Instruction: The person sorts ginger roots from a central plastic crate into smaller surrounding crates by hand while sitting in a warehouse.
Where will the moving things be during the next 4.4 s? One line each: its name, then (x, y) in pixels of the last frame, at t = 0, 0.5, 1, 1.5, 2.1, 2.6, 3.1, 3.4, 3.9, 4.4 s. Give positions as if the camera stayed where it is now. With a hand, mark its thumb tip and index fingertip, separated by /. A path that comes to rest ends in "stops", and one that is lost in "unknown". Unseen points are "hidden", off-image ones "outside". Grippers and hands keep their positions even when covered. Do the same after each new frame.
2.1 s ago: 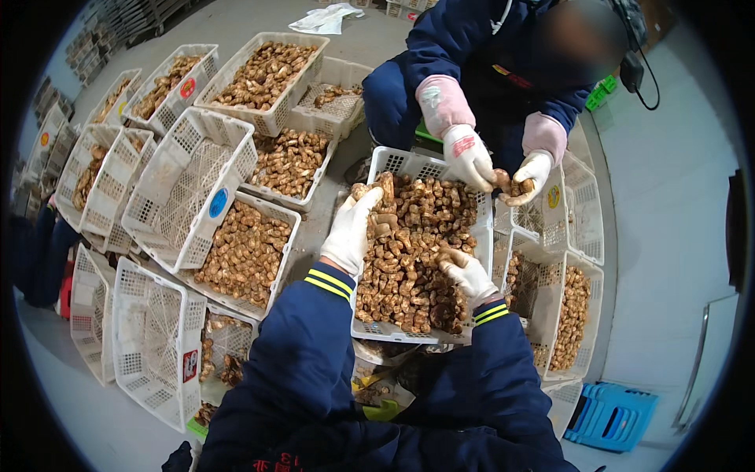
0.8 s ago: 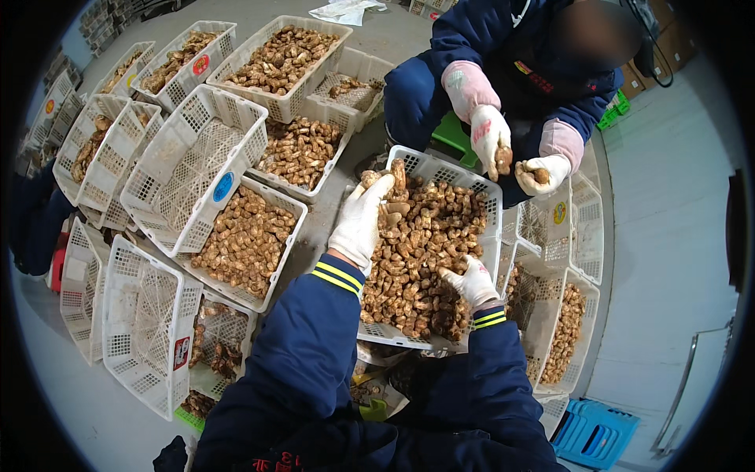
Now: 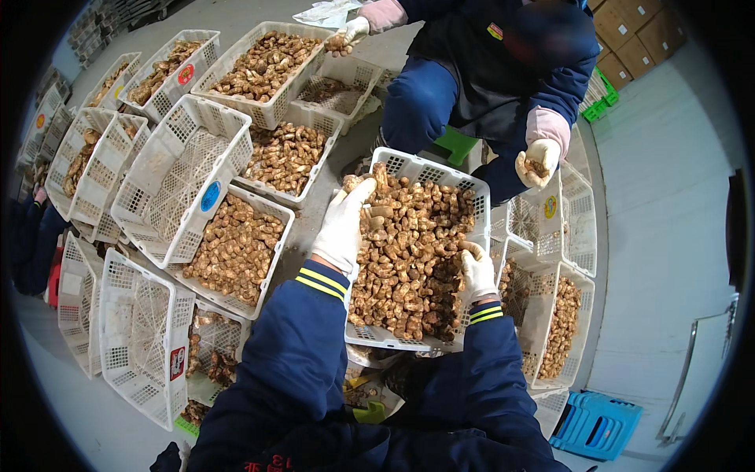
small bunch of ginger pieces: hidden hidden hidden hidden hidden (425, 242) (450, 256) (437, 261) (445, 285) (437, 285)
right hand: (463, 250)/(459, 245) (404, 254)/(413, 241) (443, 238)/(449, 226) (427, 246)/(434, 236) (432, 231)/(432, 223) (424, 247)/(430, 236) (451, 242)/(445, 241) (440, 242)/(427, 243) (465, 266)/(440, 261) (459, 269)/(434, 259)

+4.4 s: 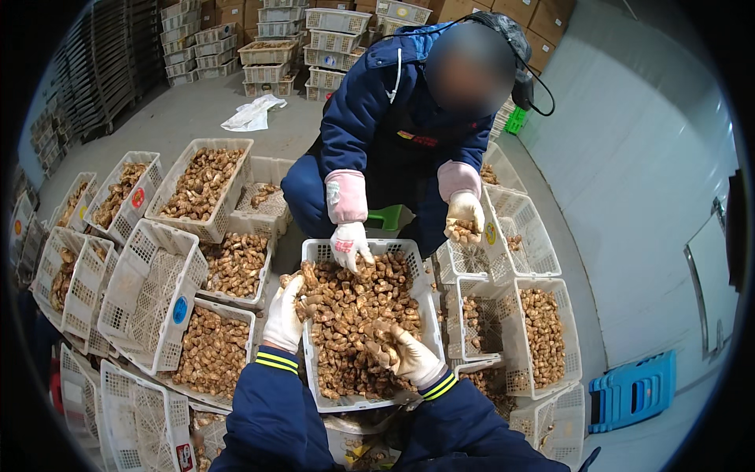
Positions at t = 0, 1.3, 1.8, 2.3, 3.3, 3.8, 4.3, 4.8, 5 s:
handful of ginger roots: (304, 291) (302, 292) (303, 292) (304, 293) (330, 308) (349, 340) (333, 324) (329, 350) (337, 357)
small bunch of ginger pieces: (385, 343) (382, 338) (381, 339) (383, 338) (383, 323) (378, 339) (500, 385) (473, 467) (484, 470)
left hand: (295, 278)/(304, 275) (294, 277)/(305, 273) (294, 278)/(304, 274) (295, 278)/(304, 274) (317, 285)/(337, 282) (353, 315)/(362, 327) (329, 303)/(339, 305) (334, 331)/(342, 331) (332, 336)/(342, 335)
right hand: (398, 324)/(377, 322) (377, 340)/(370, 331) (372, 346)/(370, 330) (376, 342)/(371, 330) (385, 327)/(379, 313) (373, 338)/(371, 323) (495, 379)/(496, 374) (469, 464)/(472, 464) (476, 465)/(479, 464)

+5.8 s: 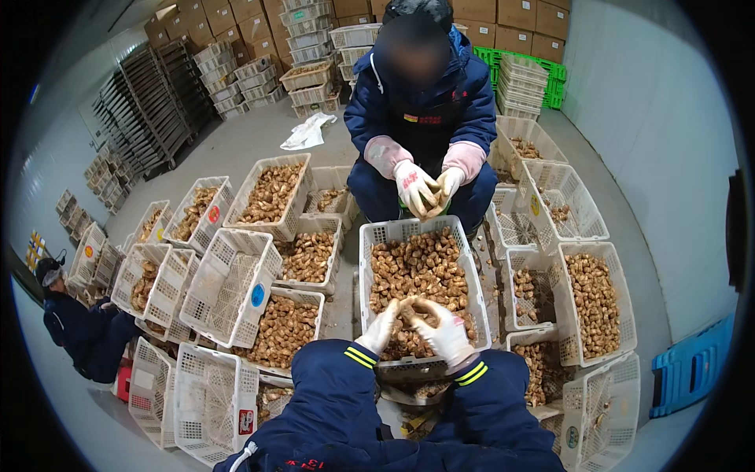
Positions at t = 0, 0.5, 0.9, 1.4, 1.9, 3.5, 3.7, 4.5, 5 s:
handful of ginger roots: (407, 312) (411, 314) (417, 314) (397, 320) (412, 313) (366, 282) (369, 282) stops
brown ginger root: hidden (428, 308) (442, 301) (523, 297) (519, 287) hidden hidden hidden hidden
left hand: (399, 299)/(416, 299) (393, 294)/(418, 299) (401, 300)/(416, 298) (400, 321)/(405, 298) (398, 297)/(414, 297) (347, 266)/(366, 265) (359, 264)/(372, 262) (367, 271)/(373, 261) (365, 268)/(373, 263)
right hand: (418, 319)/(425, 300) (430, 318)/(430, 302) (446, 308)/(448, 295) (539, 287)/(535, 285) (441, 282)/(432, 275) (434, 293)/(432, 298) (433, 293)/(434, 289) (443, 297)/(440, 285) (450, 297)/(442, 283)

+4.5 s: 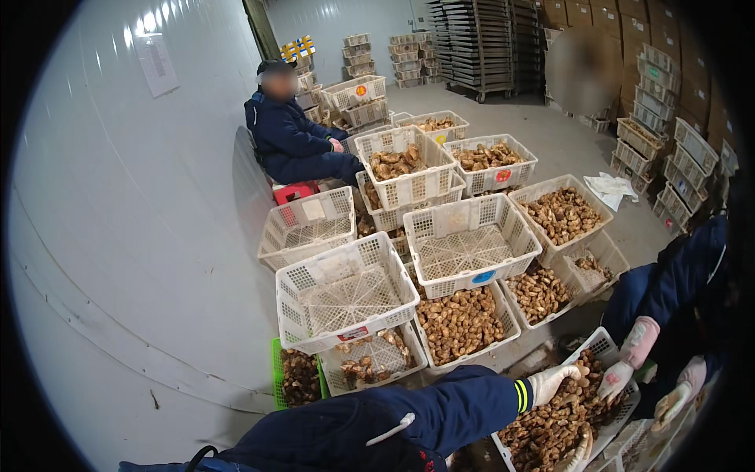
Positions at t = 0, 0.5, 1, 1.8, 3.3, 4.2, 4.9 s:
right hand: (573, 444)/(582, 432) (574, 448)/(584, 433) (576, 446)/(582, 431) (575, 439)/(577, 431) (555, 446)/(575, 426) (555, 446)/(575, 426) (575, 460)/(584, 455)

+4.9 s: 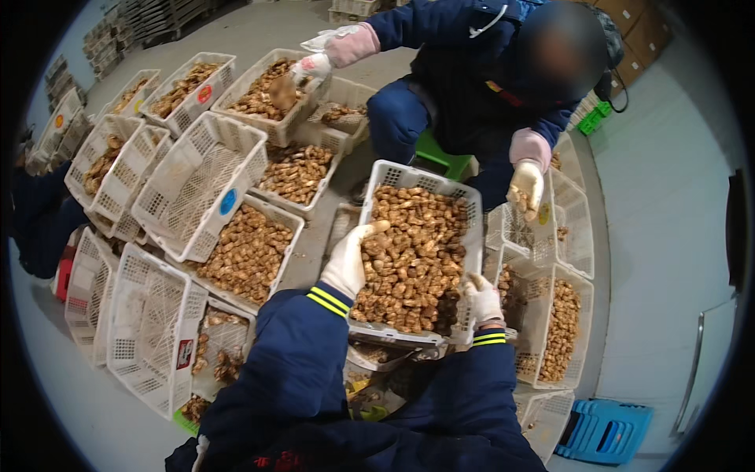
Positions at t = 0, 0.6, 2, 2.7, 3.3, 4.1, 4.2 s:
handful of ginger roots: (376, 244) (371, 251) (412, 269) (410, 277) (404, 273) stops
left hand: (370, 227)/(384, 227) (366, 229)/(382, 230) (408, 283)/(415, 268) (415, 290)/(425, 276) (411, 284)/(405, 269) (403, 280)/(406, 274) (399, 279)/(401, 272)
right hand: (463, 284)/(466, 273) (412, 312)/(426, 304) (418, 296)/(423, 269) (410, 291)/(411, 274) (408, 290)/(407, 280) (407, 292)/(417, 271) (406, 291)/(416, 270)

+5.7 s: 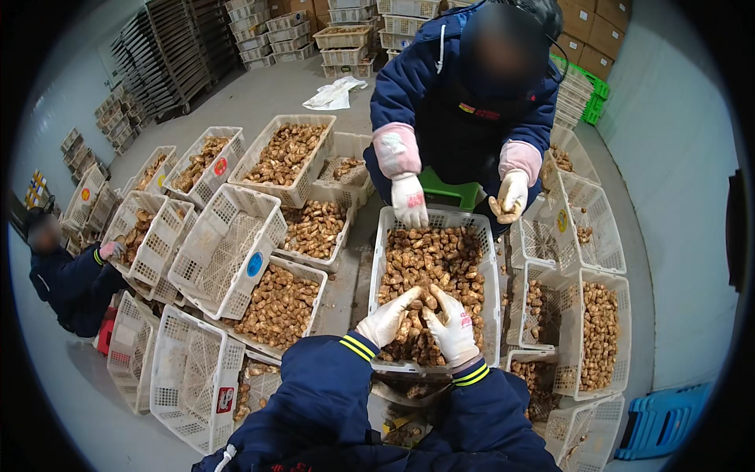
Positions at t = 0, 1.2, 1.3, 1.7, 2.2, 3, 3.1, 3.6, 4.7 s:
handful of ginger roots: (421, 307) (419, 291) (421, 294) (433, 296) (432, 305) (438, 300) (432, 301) (424, 296) (423, 300)
left hand: (411, 290)/(424, 290) (398, 274)/(413, 273) (406, 280)/(419, 278) (432, 299)/(437, 287) (436, 292)/(445, 285) (439, 290)/(443, 276) (436, 287)/(441, 278) (416, 276)/(426, 273) (405, 281)/(421, 283)
right hand: (427, 311)/(434, 288) (444, 302)/(450, 286) (448, 301)/(453, 285) (426, 314)/(447, 281) (427, 313)/(435, 285) (426, 310)/(436, 285) (424, 312)/(434, 286) (443, 303)/(440, 286) (447, 305)/(445, 289)

